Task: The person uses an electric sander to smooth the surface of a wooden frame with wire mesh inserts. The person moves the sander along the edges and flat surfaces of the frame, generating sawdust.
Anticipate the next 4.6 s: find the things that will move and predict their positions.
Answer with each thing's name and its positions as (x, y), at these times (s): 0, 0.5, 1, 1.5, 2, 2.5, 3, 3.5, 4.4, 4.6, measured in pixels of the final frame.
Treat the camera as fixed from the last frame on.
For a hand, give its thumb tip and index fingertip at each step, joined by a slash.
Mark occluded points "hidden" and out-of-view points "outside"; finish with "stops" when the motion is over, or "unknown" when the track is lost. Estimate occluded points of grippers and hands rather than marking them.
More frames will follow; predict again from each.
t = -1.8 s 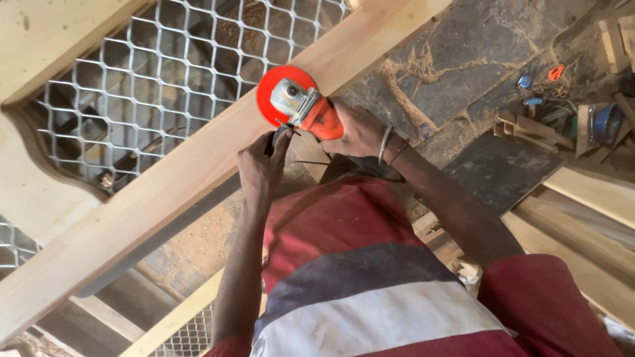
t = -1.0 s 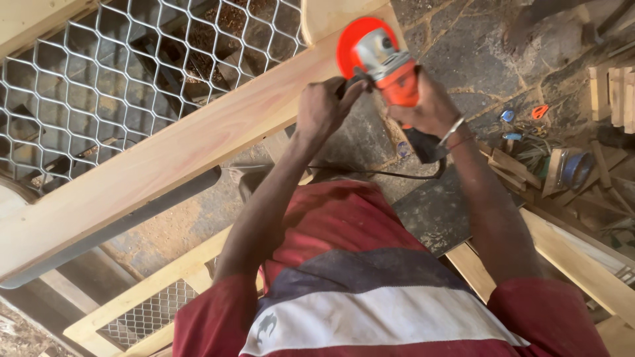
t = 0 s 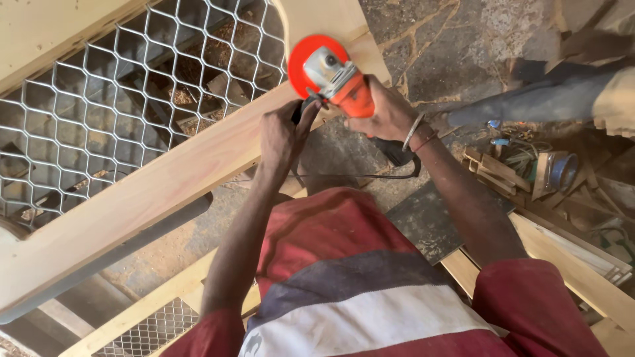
orange electric disc sander: (341, 83) (404, 56) (398, 72) (404, 70) (357, 88) (267, 149) (407, 61) outside (411, 35) (412, 65)
left hand: (319, 105)/(306, 113) (380, 68)/(364, 82) (373, 83)/(357, 93) (381, 80)/(364, 87) (334, 106)/(323, 113) (250, 174)/(241, 166) (382, 75)/(362, 69) outside (382, 50)/(362, 46) (383, 80)/(365, 77)
right hand: (350, 125)/(357, 85) (402, 95)/(414, 60) (397, 108)/(408, 77) (401, 105)/(415, 71) (360, 126)/(371, 90) (285, 182)/(288, 137) (398, 92)/(414, 62) (384, 3)/outside (405, 59)/(415, 41) (409, 90)/(418, 70)

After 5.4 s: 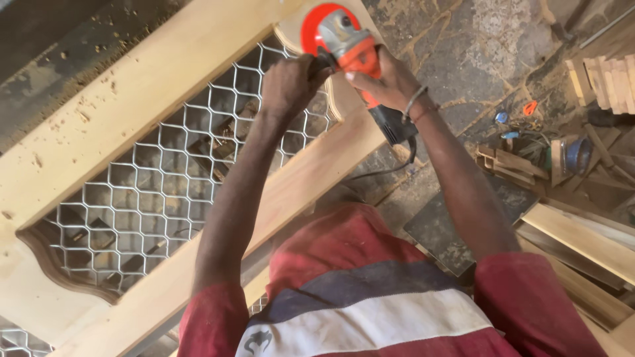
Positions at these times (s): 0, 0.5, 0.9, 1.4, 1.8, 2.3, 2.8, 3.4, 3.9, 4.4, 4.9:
orange electric disc sander: (352, 50) (336, 24) (382, 98) (402, 107) (349, 14) (350, 16) (395, 83) (390, 167) (325, 194) (348, 63) (277, 36)
left hand: (328, 72)/(310, 71) (310, 44)/(294, 44) (353, 112)/(338, 110) (374, 116)/(358, 112) (321, 29)/(303, 29) (319, 30)/(305, 30) (362, 92)/(348, 88) (365, 174)/(348, 164) (303, 214)/(287, 211) (321, 76)/(302, 72) (260, 64)/(241, 69)
right hand: (350, 79)/(362, 55) (334, 51)/(349, 29) (379, 123)/(390, 103) (398, 128)/(410, 111) (344, 37)/(358, 18) (346, 38)/(357, 22) (388, 105)/(400, 88) (385, 190)/(396, 168) (325, 225)/(338, 193) (343, 89)/(361, 72) (282, 67)/(294, 38)

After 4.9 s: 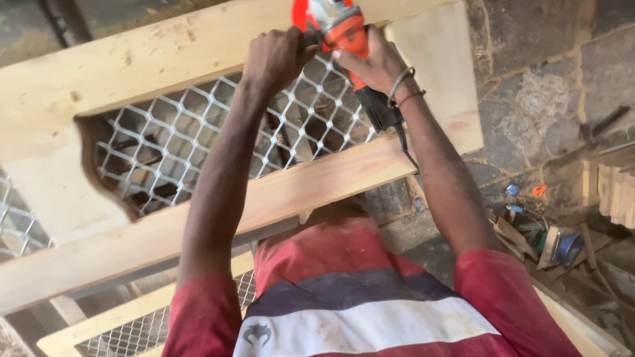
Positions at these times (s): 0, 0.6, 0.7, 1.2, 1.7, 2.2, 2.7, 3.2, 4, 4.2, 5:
orange electric disc sander: (342, 28) (272, 30) (295, 24) (376, 4) (422, 7) (442, 28) (400, 37) (342, 33) (132, 58) (88, 68) (71, 75)
left hand: (317, 48)/(295, 47) (253, 57)/(231, 60) (273, 48)/(251, 50) (344, 22)/(323, 18) (390, 9)/outside (404, 27)/(388, 10) (369, 48)/(351, 41) (318, 52)/(295, 54) (125, 93)/(108, 99) (85, 105)/(70, 114) (61, 108)/(49, 117)
right hand: (338, 58)/(355, 35) (272, 61)/(289, 29) (295, 56)/(311, 26) (367, 34)/(387, 18) (410, 25)/(428, 14) (431, 39)/(444, 26) (391, 63)/(406, 52) (337, 61)/(347, 37) (144, 90)/(162, 51) (105, 99)/(122, 59) (88, 102)/(109, 61)

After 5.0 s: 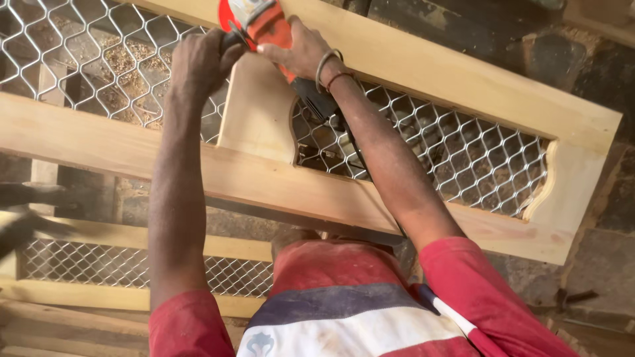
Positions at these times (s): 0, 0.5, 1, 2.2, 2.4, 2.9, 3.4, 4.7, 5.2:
orange electric disc sander: (266, 25) (339, 22) (370, 37) (516, 97) (530, 105) (508, 103) (436, 118) (346, 148) (332, 246)
left hand: (243, 45)/(223, 45) (309, 39)/(292, 34) (341, 48)/(326, 40) (488, 95)/(471, 85) (503, 101)/(487, 92) (479, 103)/(460, 96) (470, 297)/(456, 280) (326, 148)/(309, 160) (323, 269)/(311, 269)
right hand: (266, 53)/(291, 29) (331, 49)/(357, 34) (356, 56)/(383, 35) (504, 113)/(511, 112) (519, 118)/(523, 118) (496, 120)/(506, 116) (427, 135)/(439, 120) (340, 169)/(359, 138) (343, 281)/(351, 239)

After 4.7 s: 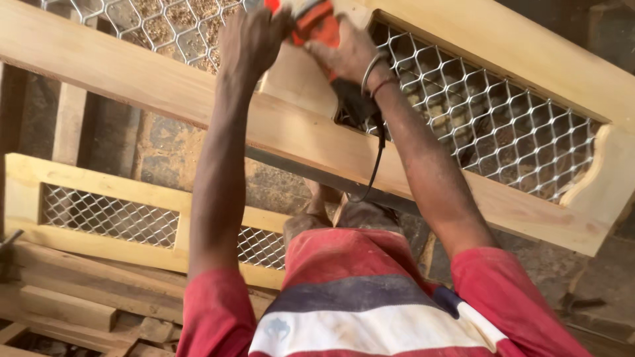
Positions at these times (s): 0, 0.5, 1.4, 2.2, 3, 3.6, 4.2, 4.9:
orange electric disc sander: (316, 25) (292, 132) (361, 89) (379, 149) (417, 23) outside (442, 28) (534, 83)
left hand: (290, 17)/(275, 36) (279, 152)/(269, 156) (344, 95)/(327, 100) (362, 156)/(342, 153) (381, 17)/(368, 17) (310, 3)/outside (398, 20)/(394, 17) (490, 62)/(492, 64)
right hand: (307, 48)/(333, 21) (298, 166)/(315, 131) (356, 119)/(375, 88) (373, 178)/(388, 161) (404, 42)/(421, 34) (344, 13)/(364, 11) (436, 44)/(448, 42) (532, 86)/(532, 89)

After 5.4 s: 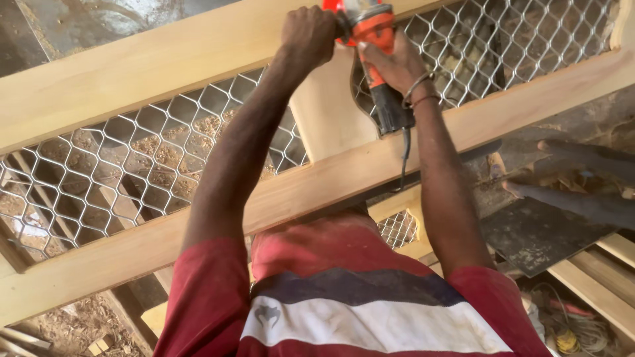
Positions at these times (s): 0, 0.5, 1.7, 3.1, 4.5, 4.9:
orange electric disc sander: (373, 26) (302, 55) (93, 116) (334, 52) (161, 93) (267, 77)
left hand: (326, 36)/(324, 31) (267, 66)/(259, 68) (83, 154)/(71, 148) (293, 61)/(296, 58) (139, 127)/(130, 122) (233, 92)/(227, 92)
right hand: (363, 47)/(368, 40) (294, 79)/(316, 70) (95, 142)/(123, 103) (325, 70)/(338, 67) (162, 127)/(186, 92) (264, 106)/(286, 82)

